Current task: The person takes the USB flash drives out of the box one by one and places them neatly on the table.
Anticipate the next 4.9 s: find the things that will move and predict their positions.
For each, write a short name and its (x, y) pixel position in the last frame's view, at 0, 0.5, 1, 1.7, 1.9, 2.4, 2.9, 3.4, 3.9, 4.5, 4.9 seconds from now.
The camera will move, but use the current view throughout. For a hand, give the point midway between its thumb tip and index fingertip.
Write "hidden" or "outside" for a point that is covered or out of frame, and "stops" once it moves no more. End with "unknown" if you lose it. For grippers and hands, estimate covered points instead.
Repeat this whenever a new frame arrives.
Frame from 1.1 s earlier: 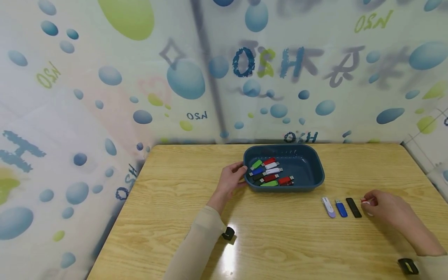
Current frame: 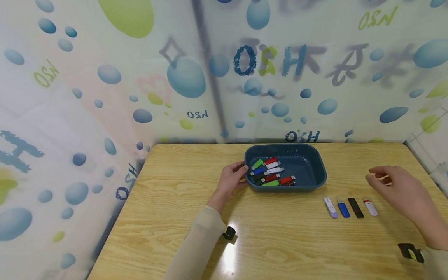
bright red USB drive: (287, 180) (287, 180) (287, 180) (287, 180) (283, 181) (285, 177) (285, 170) stops
right hand: (364, 175) (317, 168) (290, 168) (280, 179) (281, 182) (285, 178) (286, 168) (290, 170) stops

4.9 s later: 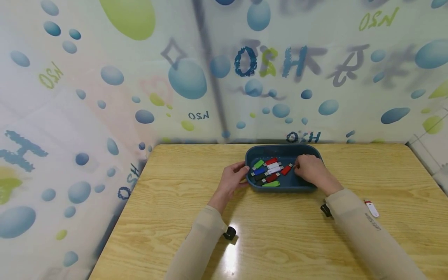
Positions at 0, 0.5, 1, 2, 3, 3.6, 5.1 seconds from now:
dark red-brown USB drive: hidden (308, 164) (331, 164) (381, 191) (380, 201) (382, 207) (383, 207)
right hand: (293, 170) (304, 168) (325, 168) (376, 190) (377, 204) (380, 199) (279, 171)

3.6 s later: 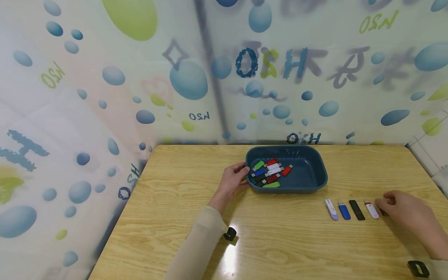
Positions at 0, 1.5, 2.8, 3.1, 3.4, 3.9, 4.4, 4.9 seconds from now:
bright red USB drive: (287, 170) (281, 173) hidden hidden hidden (299, 162) (326, 163) (356, 169)
right hand: (380, 201) (279, 172) (278, 169) (278, 168) (279, 167) (291, 162) (315, 162) (346, 168)

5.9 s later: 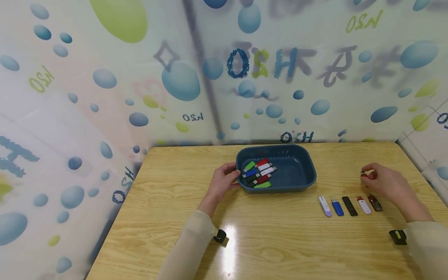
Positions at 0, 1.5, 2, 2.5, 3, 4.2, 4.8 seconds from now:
bright red USB drive: (367, 174) (360, 181) (363, 184) stops
right hand: (360, 175) (359, 183) (353, 164) (312, 161) (274, 174) (257, 189) (258, 186)

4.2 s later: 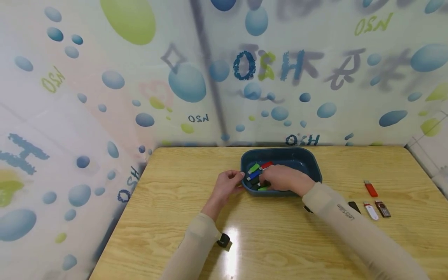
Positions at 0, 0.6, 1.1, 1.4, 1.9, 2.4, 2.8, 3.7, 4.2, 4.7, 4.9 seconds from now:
green USB drive: (263, 189) (265, 186) (271, 180) (277, 176) (301, 169) (326, 169) (344, 168) (356, 175) (354, 178) (352, 181) (353, 182)
right hand: (261, 192) (262, 188) (266, 182) (272, 178) (297, 173) (322, 172) (340, 171) (354, 179) (353, 182) (350, 189) (350, 190)

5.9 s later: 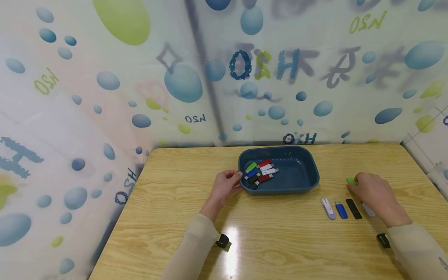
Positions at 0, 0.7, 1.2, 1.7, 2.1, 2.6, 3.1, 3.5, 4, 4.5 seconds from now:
black USB drive with silver plug: (254, 185) (254, 185) (254, 185) (254, 185) hidden hidden hidden (252, 181) (259, 177) (270, 170)
right hand: (349, 189) (317, 169) (270, 175) (254, 185) (250, 183) (250, 183) (252, 184) (252, 184) (259, 183) (266, 173)

